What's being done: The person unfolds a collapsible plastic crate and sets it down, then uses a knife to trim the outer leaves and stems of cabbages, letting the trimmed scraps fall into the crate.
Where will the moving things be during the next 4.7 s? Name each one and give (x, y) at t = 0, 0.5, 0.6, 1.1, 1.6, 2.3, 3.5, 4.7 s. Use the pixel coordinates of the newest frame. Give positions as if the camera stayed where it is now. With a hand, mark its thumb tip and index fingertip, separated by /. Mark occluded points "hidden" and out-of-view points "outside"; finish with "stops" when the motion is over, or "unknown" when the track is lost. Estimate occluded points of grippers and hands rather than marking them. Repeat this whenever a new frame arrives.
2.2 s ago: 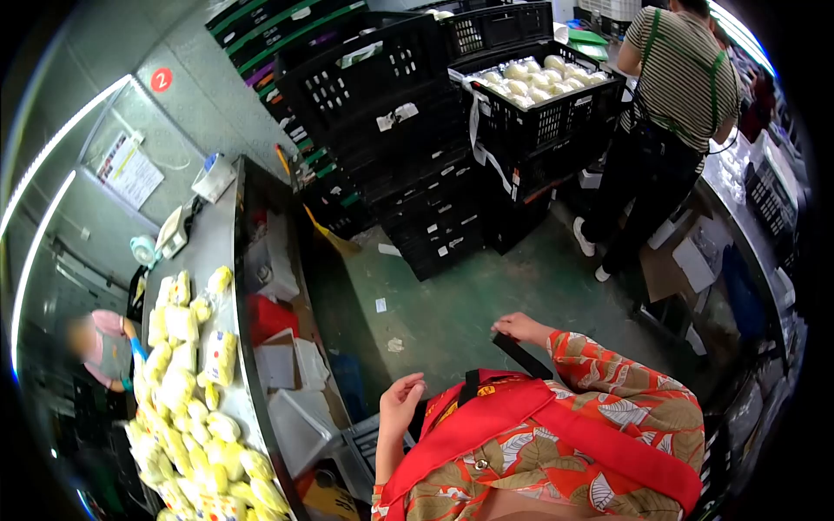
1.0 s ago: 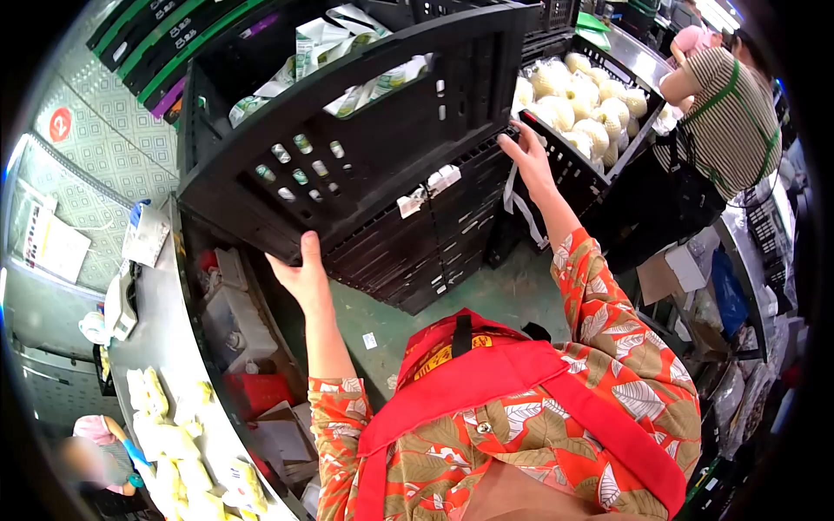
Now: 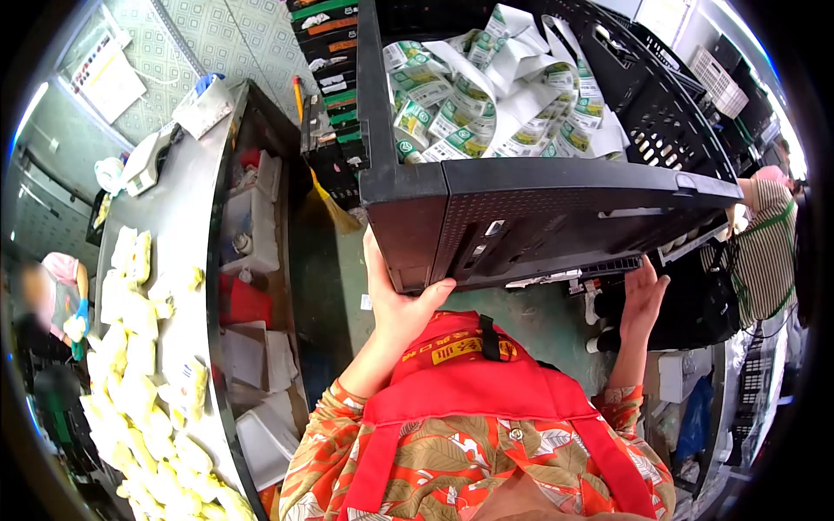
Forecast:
black crate holding label strips: (521, 137) (620, 195) (646, 215) (609, 182) (594, 180) (612, 207) (612, 207) hidden
black collapsible crate: (560, 275) (533, 274) (528, 271) (526, 290) (539, 349) (541, 374) (507, 453) (393, 453)
left hand: (449, 277)/(388, 221) (461, 265)/(406, 221) (465, 259)/(401, 209) (444, 176)/(395, 131) (457, 125)/(394, 72) (446, 415)/(419, 343) (434, 494)/(410, 466) (385, 501)/(365, 497)
right hand: (663, 278)/(642, 255) (565, 274)/(542, 267) (562, 269)/(542, 257) (585, 355)/(570, 336) (602, 463)/(590, 436) (625, 485)/(599, 475) (621, 454)/(603, 433) (479, 491)/(467, 491)

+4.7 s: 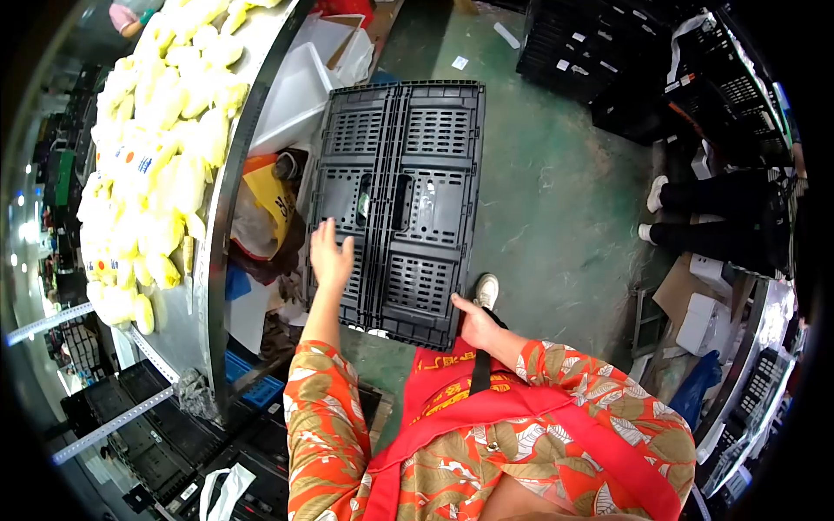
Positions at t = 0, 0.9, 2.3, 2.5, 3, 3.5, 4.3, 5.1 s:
black collapsible crate: (395, 206) (375, 200) (371, 206) (371, 204) (381, 178) (369, 196) (362, 194) (367, 210)
left hand: (347, 238)/(328, 220) (363, 208)/(347, 178) (264, 212)/(265, 190) (268, 209)/(269, 190) (396, 227)/(391, 203) (416, 239)/(393, 254) (363, 329)/(350, 306) (308, 334)/(285, 325)
right hand: (454, 296)/(441, 294) (357, 193)/(393, 185) (386, 179)/(385, 159) (386, 149)/(382, 134) (402, 61)/(413, 54) (406, 56)/(410, 45) (410, 50)/(394, 15) (416, 52)/(421, 38)

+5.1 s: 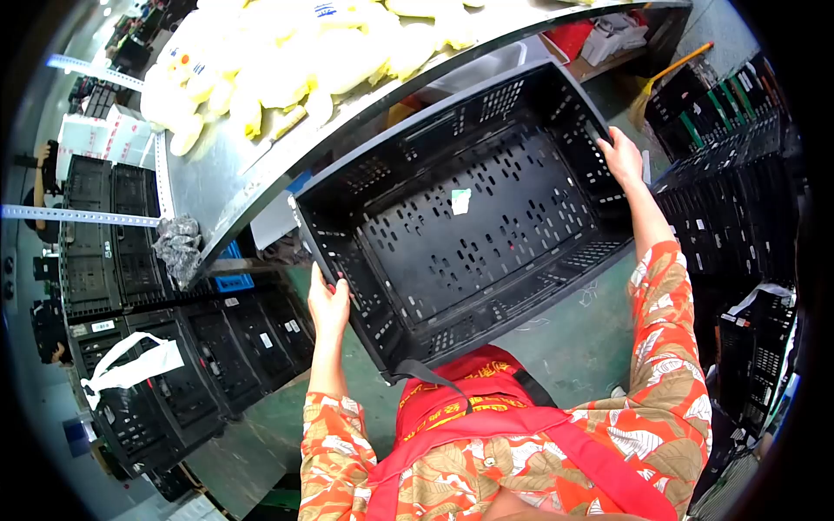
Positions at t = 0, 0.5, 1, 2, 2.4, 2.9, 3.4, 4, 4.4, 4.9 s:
black collapsible crate: (467, 219) (468, 222) (467, 216) (468, 213) (468, 217) (468, 217) (468, 217) (451, 228) (448, 226) (444, 224)
left hand: (342, 279)/(325, 256) (345, 276)/(321, 256) (346, 272)/(318, 251) (313, 280)/(315, 287) (244, 193)/(246, 183) (255, 170)/(257, 154) (348, 274)/(361, 256) (361, 353)/(375, 338) (375, 373)/(384, 363) (382, 366)/(382, 360)
right hand: (599, 140)/(609, 133) (595, 138)/(607, 125) (611, 259)/(640, 256) (556, 265)/(566, 267) (579, 270)/(589, 280) (312, 344)/(316, 339) (392, 404)/(387, 403) (365, 390)/(370, 367) (426, 387)/(431, 377) (446, 336)/(488, 342)

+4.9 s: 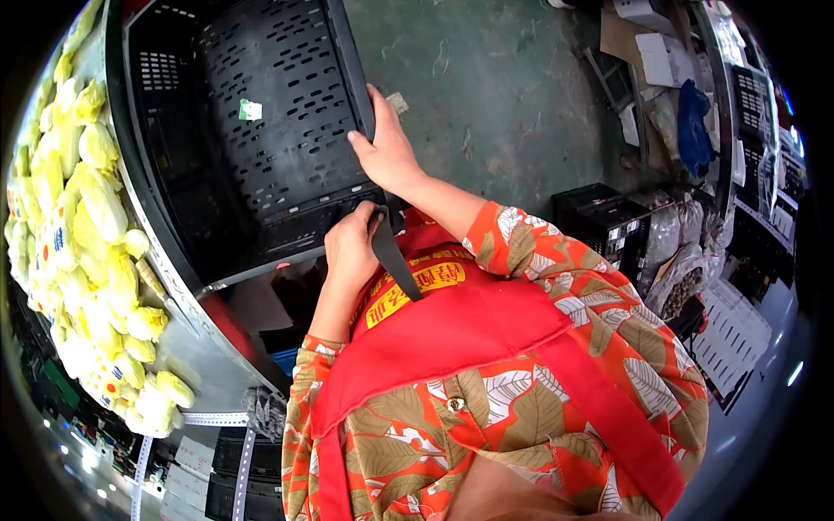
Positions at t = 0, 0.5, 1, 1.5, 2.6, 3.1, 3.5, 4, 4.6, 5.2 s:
black collapsible crate: (261, 130) (267, 128) (267, 127) (267, 132) (299, 136) (281, 125) (275, 119) (276, 126) (273, 133) (275, 122)
left hand: (381, 219)/(375, 219) (385, 230)/(375, 227) (390, 236)/(373, 217) (389, 246)/(382, 223) (383, 247)/(325, 265) (380, 237)/(352, 248) (296, 270)/(300, 253) (293, 271)/(293, 254) stops
right hand: (353, 136)/(374, 87) (364, 132)/(383, 87) (367, 128)/(385, 85) (381, 138)/(398, 92) (421, 205)/(377, 194) (387, 214)/(387, 194) (394, 210)/(398, 192) (387, 217)/(398, 207) (379, 211)/(395, 195) (361, 205)/(384, 200)

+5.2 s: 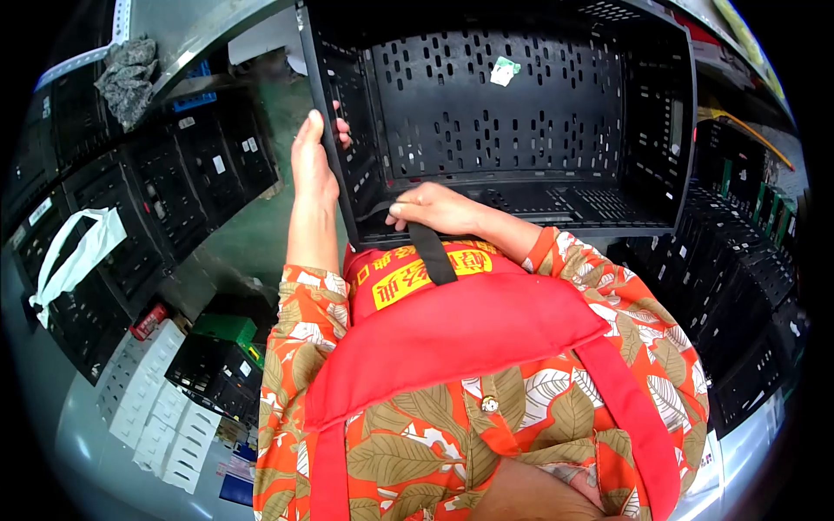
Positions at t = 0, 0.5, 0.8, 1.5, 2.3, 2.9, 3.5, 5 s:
black collapsible crate: (498, 117) (499, 112) (494, 124) (513, 102) stops
left hand: (313, 109)/(335, 106) (356, 148)/(324, 114) (382, 167)/(375, 126) (379, 283)/(386, 271) (257, 320)/(252, 306) (216, 236)/(222, 225) (195, 163)/(204, 134) outside
right hand: (395, 209)/(395, 221) (431, 233)/(437, 227) (448, 223)/(453, 217) (458, 201)/(476, 204) (487, 176)/(498, 175) (338, 174)/(335, 157) (349, 137)/(384, 93) (267, 3)/outside

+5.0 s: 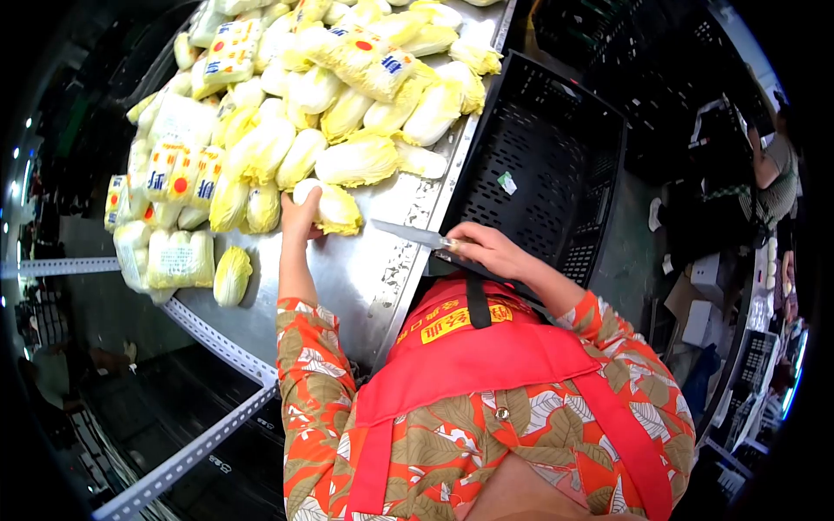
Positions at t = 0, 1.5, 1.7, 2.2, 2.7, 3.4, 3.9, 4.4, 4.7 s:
knife with wooden handle: (425, 237) (521, 271) (527, 271) (533, 271) (537, 273) (539, 267) (561, 246) (557, 230) (577, 221)
baby napa cabbage: (328, 206) (527, 263) (531, 263) (538, 264) (545, 266) (542, 271) (521, 268) (537, 262) (527, 260)
white cabbage stem slice: hidden hidden hidden hidden hidden (538, 255) (575, 253) (607, 251) hidden
left hand: (320, 189)/(288, 191) (533, 292)/(528, 256) (536, 288)/(530, 255) (542, 289)/(538, 257) (546, 289)/(543, 259) (549, 289)/(536, 259) (535, 271)/(520, 244) (552, 254)/(535, 226) (532, 219)/(537, 233)
right hand: (455, 252)/(450, 246) (544, 282)/(542, 272) (550, 283)/(548, 274) (554, 283)/(553, 274) (556, 286)/(555, 278) (558, 283)/(553, 280) (566, 273)/(565, 273) (552, 268)/(555, 231) (572, 247)/(576, 216)

